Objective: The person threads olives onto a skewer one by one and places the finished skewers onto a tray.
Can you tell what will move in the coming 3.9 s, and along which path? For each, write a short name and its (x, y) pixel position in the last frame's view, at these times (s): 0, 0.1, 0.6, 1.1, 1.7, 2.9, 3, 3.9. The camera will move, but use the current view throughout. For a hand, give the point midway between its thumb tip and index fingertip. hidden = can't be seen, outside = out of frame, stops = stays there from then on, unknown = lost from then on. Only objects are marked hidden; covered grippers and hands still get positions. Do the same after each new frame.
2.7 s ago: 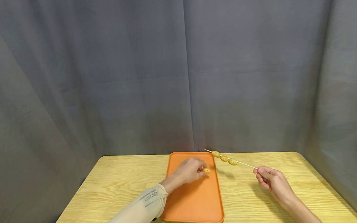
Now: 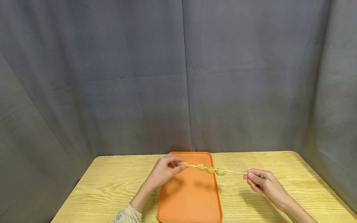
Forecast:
wooden skewer with green olives: (219, 170) (219, 170) (218, 172) (217, 171) (214, 174) (213, 173) (214, 171) (208, 176)
right hand: (243, 173) (243, 173) (241, 174) (241, 174) (239, 176) (238, 174) (238, 173) (226, 179)

